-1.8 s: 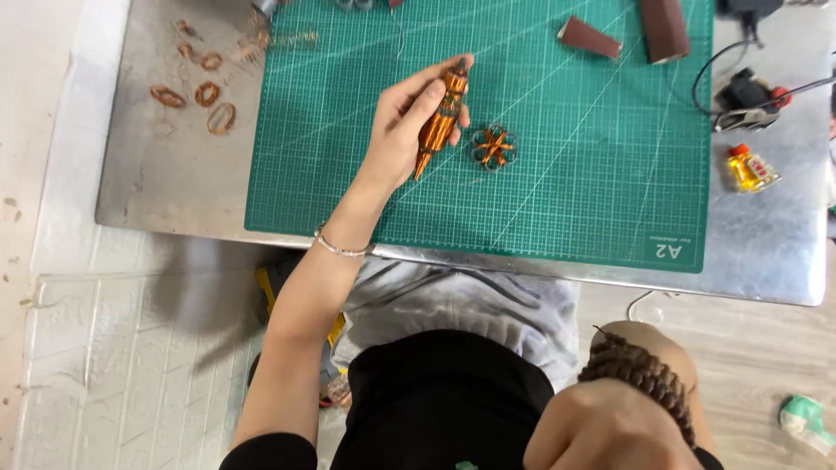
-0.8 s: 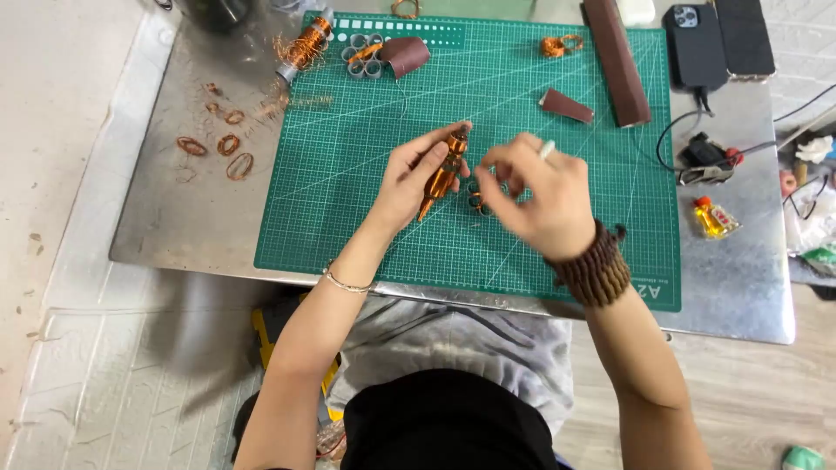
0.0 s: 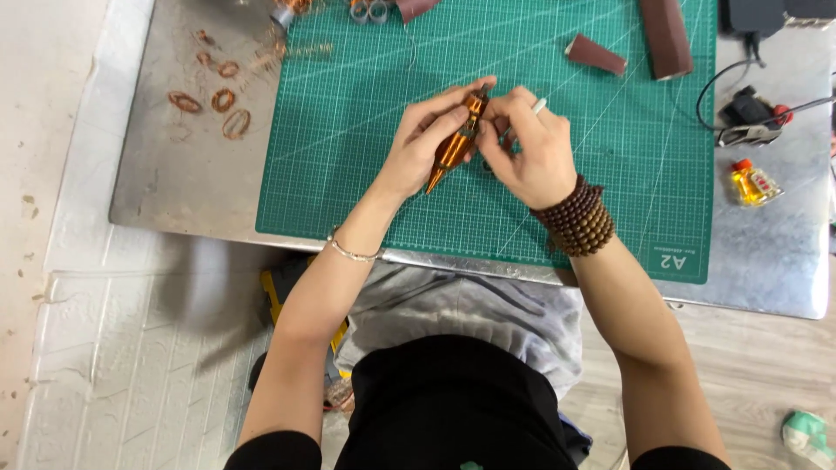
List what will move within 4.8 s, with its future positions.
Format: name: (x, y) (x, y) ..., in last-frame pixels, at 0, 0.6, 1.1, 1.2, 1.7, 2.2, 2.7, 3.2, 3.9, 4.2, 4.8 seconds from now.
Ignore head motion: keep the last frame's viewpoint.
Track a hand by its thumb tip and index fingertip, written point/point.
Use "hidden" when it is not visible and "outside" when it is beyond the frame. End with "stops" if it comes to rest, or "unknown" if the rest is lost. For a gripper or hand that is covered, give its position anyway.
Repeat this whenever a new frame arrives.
copper-wound motor armature: (461, 133) (468, 138) (469, 138) (468, 139) (458, 131) (466, 134) (466, 134) (461, 120) (489, 118) (493, 117) (498, 118)
left hand: (470, 111)/(493, 83) (477, 115)/(496, 85) (476, 116)/(498, 87) (477, 116)/(497, 87) (464, 106)/(484, 73) (472, 112)/(492, 78) (475, 110)/(495, 78) (459, 101)/(471, 65) (468, 115)/(476, 72) (471, 118)/(479, 95) (475, 117)/(483, 96)
right hand: (486, 121)/(488, 121) (498, 126)/(497, 130) (501, 126)/(500, 130) (500, 127)/(501, 132) (511, 116)/(516, 116) (495, 120)/(497, 126) (507, 121)/(514, 128) (481, 126)/(475, 100) (481, 130)/(479, 97) (487, 132)/(491, 90) (490, 125)/(501, 95)

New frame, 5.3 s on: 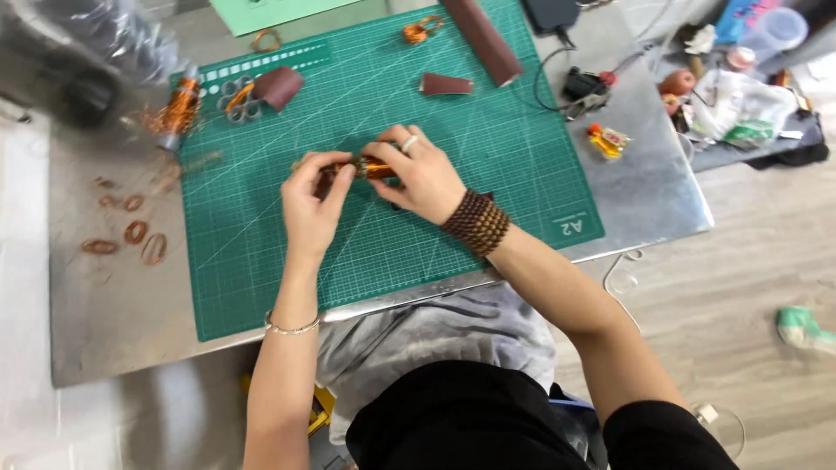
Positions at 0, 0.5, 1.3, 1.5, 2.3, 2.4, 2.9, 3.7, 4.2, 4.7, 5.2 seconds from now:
copper-wound motor armature: (370, 167) (378, 178) (375, 184) (373, 184) (382, 167) (379, 169) (363, 178) (349, 184) (357, 185) (356, 179) (347, 181)
left hand: (350, 167)/(350, 154) (356, 171)/(360, 169) (355, 172)/(356, 163) (350, 169)/(351, 159) (359, 178)/(354, 148) (360, 176)/(357, 150) (348, 166)/(367, 151) (341, 170)/(365, 153) (352, 170)/(368, 153) (346, 170)/(365, 153) (336, 168)/(352, 145)
right hand: (372, 177)/(366, 151) (372, 196)/(366, 163) (360, 184)/(368, 167) (361, 186)/(369, 166) (367, 171)/(369, 175) (368, 171)/(369, 179) (365, 163)/(358, 184) (361, 170)/(360, 164) (369, 171)/(366, 174) (376, 167)/(370, 170) (378, 159)/(377, 155)

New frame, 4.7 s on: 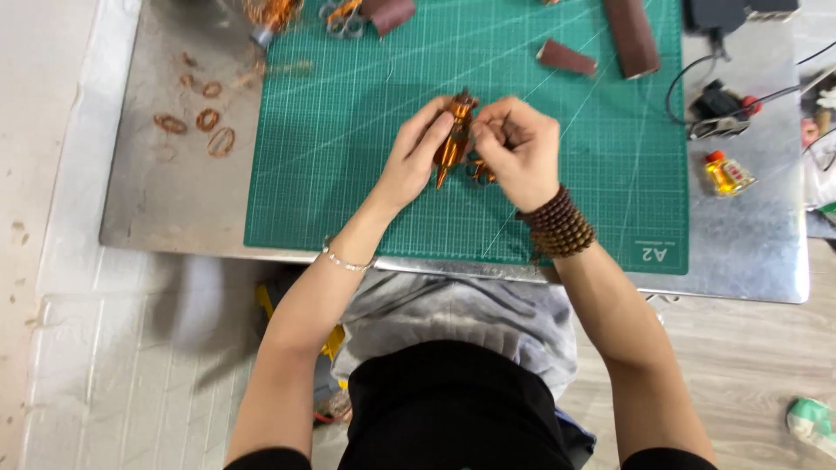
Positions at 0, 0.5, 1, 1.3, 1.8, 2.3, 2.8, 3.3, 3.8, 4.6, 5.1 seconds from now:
copper-wound motor armature: (455, 137) (449, 136) (456, 138) (457, 139) (451, 210) (452, 232) (461, 236) (462, 216) (465, 228) (461, 233) (455, 238)
left hand: (449, 124)/(472, 111) (444, 119)/(465, 98) (455, 125)/(464, 102) (446, 131)/(454, 103) (422, 209)/(441, 181) (435, 242)/(450, 214) (441, 245)/(453, 216) (447, 230)/(460, 205) (448, 234)/(456, 207) (444, 248)/(447, 219) (442, 251)/(446, 220)
right hand: (479, 130)/(473, 132) (486, 122)/(488, 117) (472, 124)/(473, 133) (480, 133)/(482, 135) (467, 230)/(476, 215) (453, 242)/(469, 225) (453, 248)/(476, 217) (465, 252)/(483, 240) (506, 248)/(499, 247) (459, 249)/(467, 245) (456, 249)/(467, 238)

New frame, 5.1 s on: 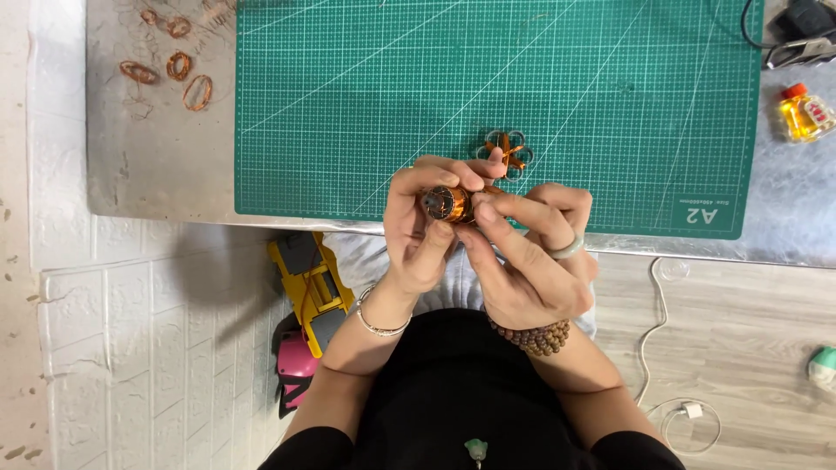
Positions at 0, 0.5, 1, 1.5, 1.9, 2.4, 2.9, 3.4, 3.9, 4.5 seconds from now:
copper-wound motor armature: (462, 205) (466, 205) (467, 207) (472, 206) (471, 206) (476, 209) stops
left hand: (446, 222)/(451, 182) (452, 221)/(460, 179) (455, 224)/(464, 182) (459, 223)/(466, 179) (457, 222)/(464, 180) (464, 224)/(470, 183) (462, 227)/(471, 185) (462, 234)/(467, 191) stops
right hand: (464, 219)/(477, 207) (465, 217)/(490, 198) (466, 218)/(485, 199) (466, 228)/(476, 219) (468, 224)/(477, 218) (467, 226)/(480, 227) (465, 228)/(472, 227) (464, 231)/(479, 225) (464, 228)/(477, 227) (463, 230)/(476, 231)

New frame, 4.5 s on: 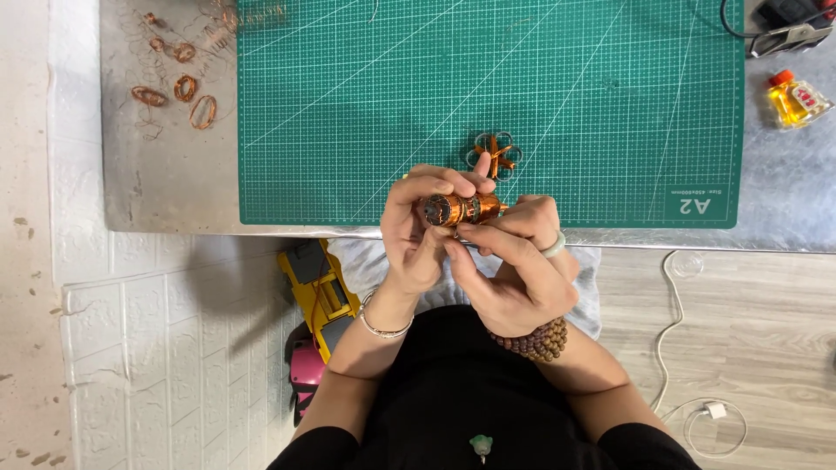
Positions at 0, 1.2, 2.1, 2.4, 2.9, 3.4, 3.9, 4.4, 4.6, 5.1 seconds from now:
copper-wound motor armature: (464, 209) (459, 212) (455, 208) (455, 210) (461, 219) (456, 220) (444, 209) (441, 207) (438, 206) (444, 199)
left hand: (443, 228)/(449, 188) (443, 227)/(448, 191) (448, 217)/(462, 183) (447, 217)/(464, 183) (443, 214)/(471, 181) (451, 216)/(473, 173) (433, 200)/(463, 155) (429, 198)/(460, 151) (424, 195)/(456, 145) (434, 197)/(450, 147)
right hand: (448, 228)/(460, 228) (457, 223)/(465, 217) (471, 209)/(475, 206) (470, 211)/(478, 213) (478, 204)/(487, 217) (468, 211)/(477, 222) (485, 463)/(497, 468) outside/(569, 453) (566, 359)/(557, 339) (452, 204)/(460, 197)

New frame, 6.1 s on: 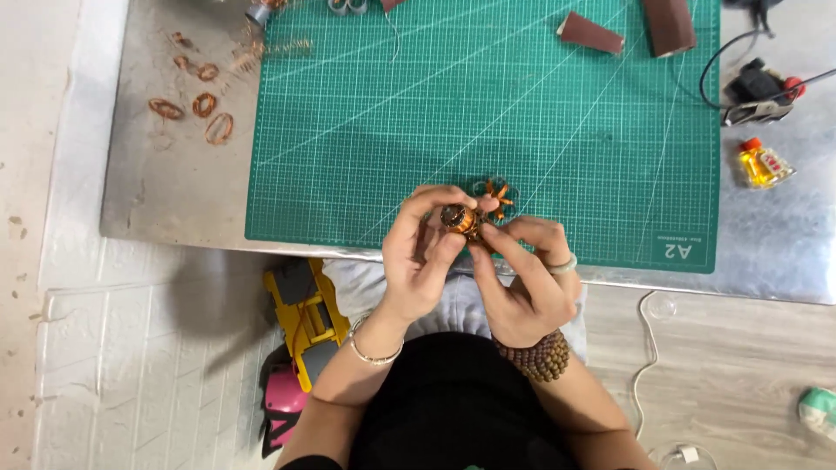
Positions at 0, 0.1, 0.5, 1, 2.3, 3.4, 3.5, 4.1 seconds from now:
copper-wound motor armature: (466, 223) (467, 227) (473, 234) (475, 235) (477, 239) stops
left hand: (465, 235)/(466, 195) (465, 237)/(465, 197) (466, 244)/(469, 206) (473, 248)/(475, 212) (474, 253)/(477, 216) (470, 258)/(457, 227) (472, 259)/(460, 228) (476, 265)/(463, 233)
right hand: (473, 237)/(486, 228) (472, 237)/(488, 227) (476, 247)/(485, 240) (479, 243)/(489, 234) (489, 253)/(484, 249) (479, 250)/(487, 240) (480, 250)/(487, 240) (483, 254)/(487, 252)

